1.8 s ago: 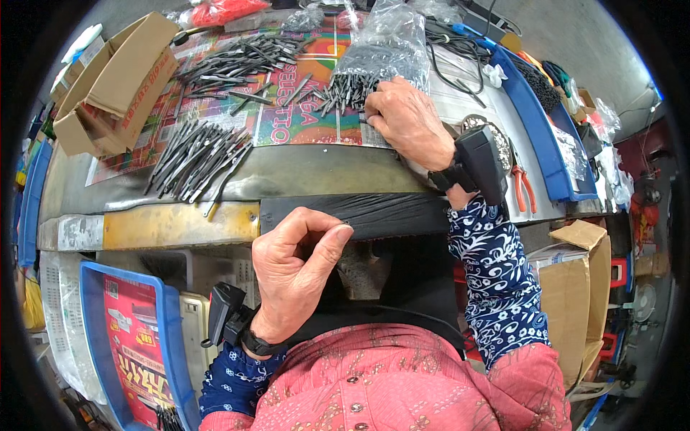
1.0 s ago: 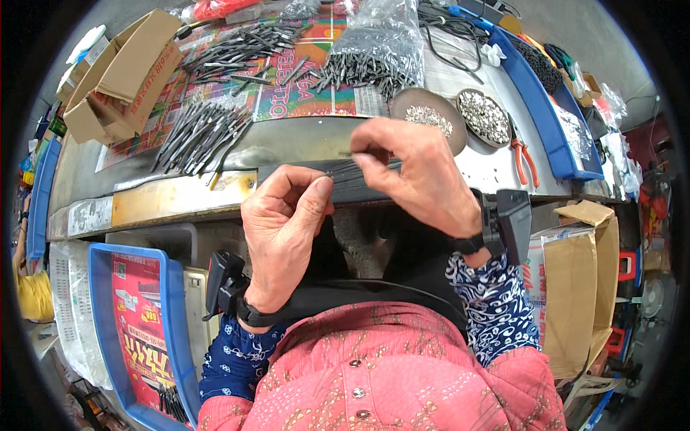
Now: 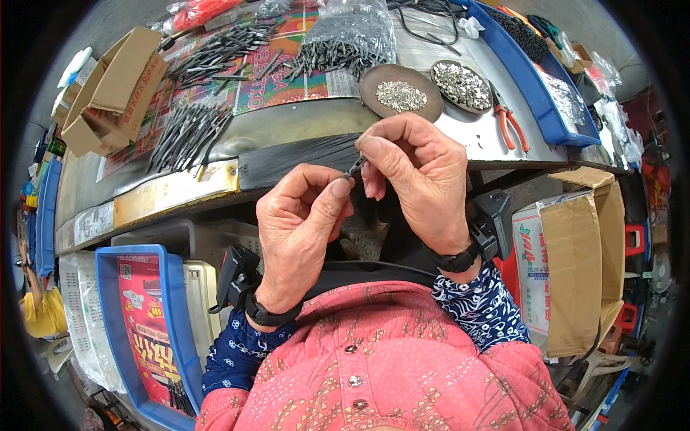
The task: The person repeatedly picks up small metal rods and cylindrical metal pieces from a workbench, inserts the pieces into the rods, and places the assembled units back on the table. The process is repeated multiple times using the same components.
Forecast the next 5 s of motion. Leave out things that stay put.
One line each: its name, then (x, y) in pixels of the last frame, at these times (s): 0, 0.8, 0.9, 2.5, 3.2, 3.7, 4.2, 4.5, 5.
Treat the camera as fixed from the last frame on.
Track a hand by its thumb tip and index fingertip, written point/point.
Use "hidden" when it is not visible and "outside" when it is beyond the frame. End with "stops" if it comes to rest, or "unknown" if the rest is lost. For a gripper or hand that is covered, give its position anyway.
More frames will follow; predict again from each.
red-handled pliers: (503, 113) (503, 113) (503, 113) (511, 108) (379, 116) (418, 107) (509, 111) stops
long black rod: (347, 176) (348, 182) (348, 183) (335, 131) (340, 130) (341, 131) (338, 138) (340, 143) (345, 148)
short black rod piece: (357, 164) (355, 173) (356, 174) (340, 120) (346, 122) (348, 121) (345, 126) (350, 129) (355, 133)
left hand: (342, 182)/(347, 185) (345, 187)/(345, 192) (345, 188)/(345, 194) (334, 134)/(335, 131) (342, 132)/(340, 133) (340, 132)/(340, 134) (335, 141)/(340, 142) (338, 146)/(338, 135) (343, 155)/(345, 140)
right hand: (365, 142)/(360, 139) (359, 150)/(357, 153) (358, 153)/(358, 156) (511, 116)/(524, 110) (393, 126)/(397, 113) (416, 135)/(421, 125) (503, 121)/(512, 122) (497, 118)/(510, 121) (466, 118)/(474, 101)

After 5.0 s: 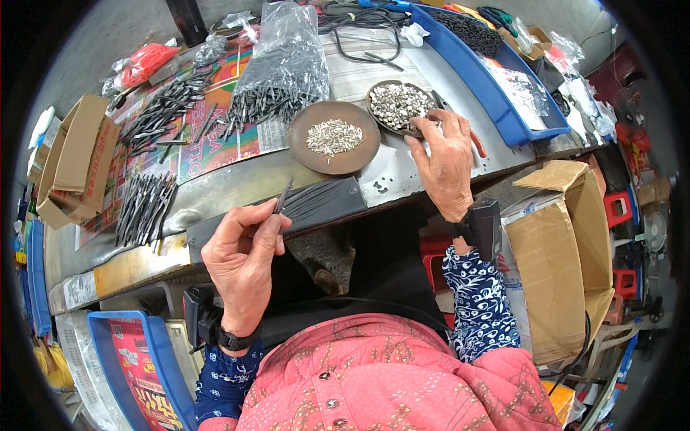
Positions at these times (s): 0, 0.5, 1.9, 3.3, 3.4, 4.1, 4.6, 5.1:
long black rod: (276, 212) (281, 213) (298, 244) (289, 243) (288, 243) (284, 240) hidden hidden
short black rod piece: (284, 194) (288, 196) (310, 224) (295, 222) (298, 218) (291, 219) (309, 196) (302, 207)
small silver metal cap: hidden hidden (303, 246) (296, 240) (295, 240) (289, 237) hidden hidden
left hand: (276, 220)/(275, 204) (278, 222)/(277, 208) (292, 250)/(296, 237) (284, 250)/(286, 238) (285, 251)/(287, 239) (282, 247)/(284, 235) (294, 237)/(293, 228) (288, 245)/(289, 237)
right hand: (412, 141)/(418, 122) (414, 137)/(413, 131) (304, 245)/(328, 207) (282, 244)/(302, 184) (282, 232)/(306, 170) (288, 230)/(311, 203) (289, 214)/(311, 218) (284, 223)/(304, 227)

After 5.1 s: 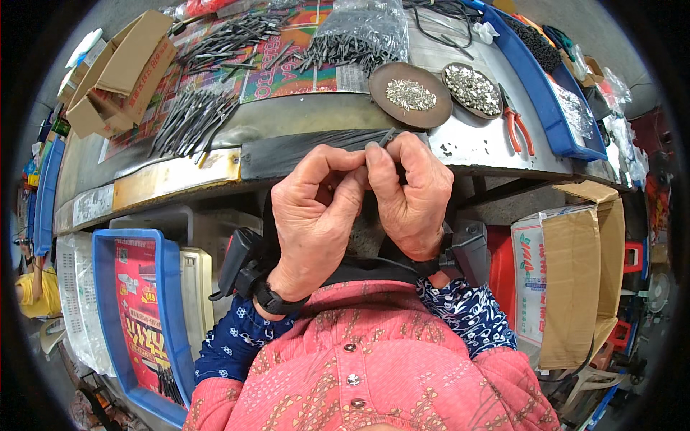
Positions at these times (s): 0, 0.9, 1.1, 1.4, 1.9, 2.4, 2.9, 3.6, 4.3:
long black rod: hidden hidden hidden hidden (364, 163) hidden hidden hidden (261, 115)
short black rod piece: (386, 140) hidden hidden hidden (376, 152) (395, 152) (394, 148) (371, 138) (270, 103)
left hand: (362, 173)/(366, 166) (357, 149)/(361, 146) (325, 157)/(334, 150) (341, 151)/(347, 148) (354, 168)/(360, 155) (368, 186)/(375, 169) (364, 183)/(367, 172) (348, 170)/(352, 153) (255, 126)/(255, 116)
right hand: (363, 151)/(380, 161) (393, 128)/(404, 136) (392, 131)/(403, 139) (389, 129)/(401, 136) (369, 172)/(385, 162) (373, 168)/(391, 177) (368, 163)/(381, 172) (348, 159)/(369, 162) (365, 155)/(383, 159)

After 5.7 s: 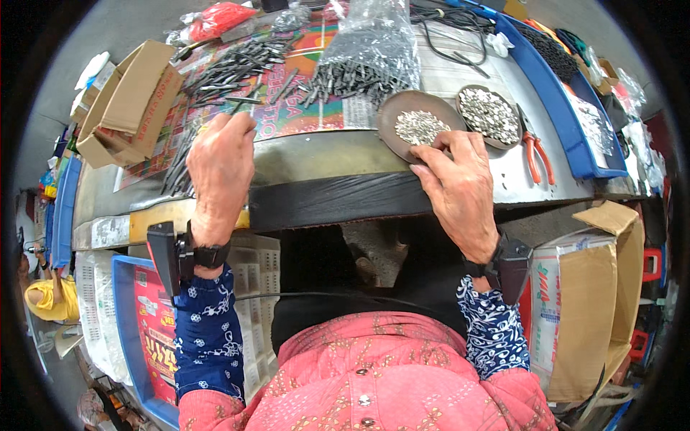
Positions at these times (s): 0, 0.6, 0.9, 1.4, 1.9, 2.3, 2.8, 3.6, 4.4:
long black rod: (284, 86) (289, 81) (295, 100) (316, 165) (358, 177) (373, 226) (374, 234) (377, 217) (389, 213)
small silver metal pin: hidden hidden hidden hidden (405, 199) (387, 205) (384, 210) (384, 210) (392, 211)
left hand: (249, 130)/(248, 128) (280, 87)/(271, 86) (273, 84)/(268, 87) (314, 164)/(308, 157) (360, 182)/(364, 176) (376, 221)/(376, 206) (379, 232)/(376, 225) (376, 234)/(373, 218) (385, 226)/(384, 219)
right hand: (421, 169)/(421, 154) (424, 168)/(430, 161) (428, 167)/(437, 159) (426, 185)/(436, 176) (420, 204)/(413, 189) (400, 210)/(400, 193) (396, 215)/(402, 200) (393, 214)/(405, 195) (395, 218)/(394, 206)

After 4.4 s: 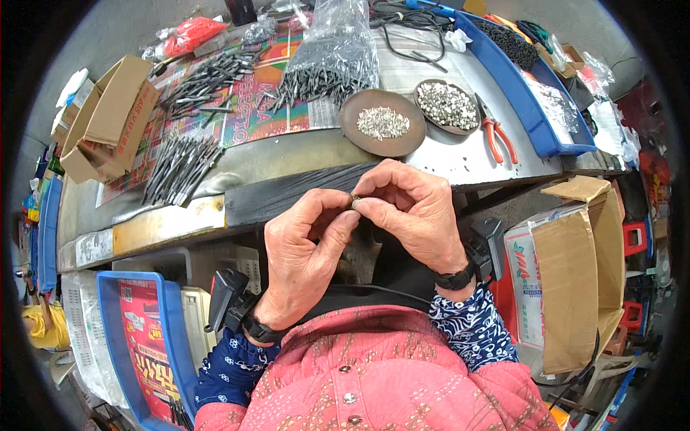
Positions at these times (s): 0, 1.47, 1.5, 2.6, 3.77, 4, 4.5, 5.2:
long black rod: (355, 200) (328, 186) (327, 185) (346, 208) (352, 220) (352, 206) (351, 167) (366, 166)
short black rod piece: hidden hidden hidden (356, 205) (356, 214) (362, 193) (358, 153) (372, 155)
left hand: (352, 213)/(351, 206) (324, 192)/(321, 195) (323, 192)/(321, 196) (338, 213)/(346, 214) (347, 224)/(348, 228) (346, 212)/(350, 215) (350, 172)/(355, 168) (363, 171)/(365, 164)
right hand: (360, 203)/(359, 192) (345, 85)/(347, 80) (346, 85)/(348, 80) (366, 189)/(361, 182) (357, 197)/(357, 193) (370, 191)/(364, 168) (485, 136)/(502, 124) (490, 142)/(507, 130)

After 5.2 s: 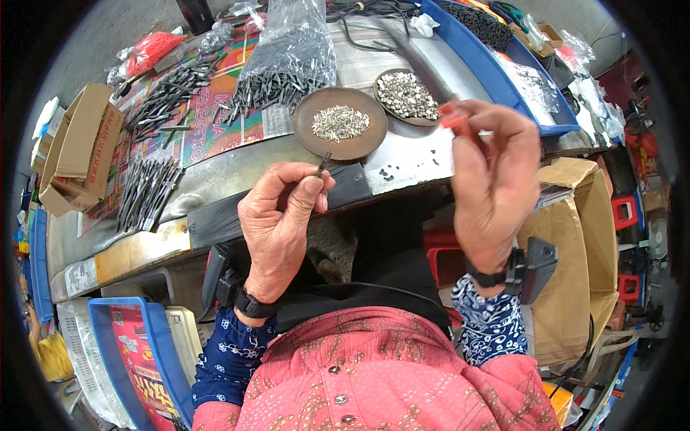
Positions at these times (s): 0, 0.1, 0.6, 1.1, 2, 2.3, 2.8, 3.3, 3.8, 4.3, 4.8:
red-handled pliers: (451, 112) (362, 169) (438, 131) (463, 110) stops
long black rod: (319, 175) (319, 175) (322, 174) (316, 177) (353, 185) (355, 184) (355, 184) (355, 196) (351, 204) (346, 206) (331, 200)
short black rod piece: (325, 162) (322, 167) (329, 161) (322, 165) (368, 167) (370, 164) (366, 162) (367, 168) (367, 175) (366, 185) (345, 173)
small silver metal cap: hidden hidden hidden hidden hidden hidden hidden (363, 195) (360, 198) (354, 208) (340, 195)
left hand: (316, 181)/(319, 172) (316, 181)/(319, 174) (317, 179)/(320, 175) (312, 184)/(316, 176) (351, 192)/(352, 173) (352, 194)/(357, 173) (351, 191)/(354, 175) (346, 203)/(352, 182) (346, 216)/(353, 193) (337, 209)/(342, 198) (330, 210)/(333, 191)
right hand: (452, 137)/(473, 120) (384, 181)/(384, 165) (414, 165)/(426, 143) (455, 128)/(467, 124) (424, 129)/(425, 110) (419, 132)/(419, 119) (401, 154)/(403, 144) (372, 200)/(377, 186) (360, 204)/(370, 186) (357, 199)/(391, 167) (345, 199)/(353, 184)

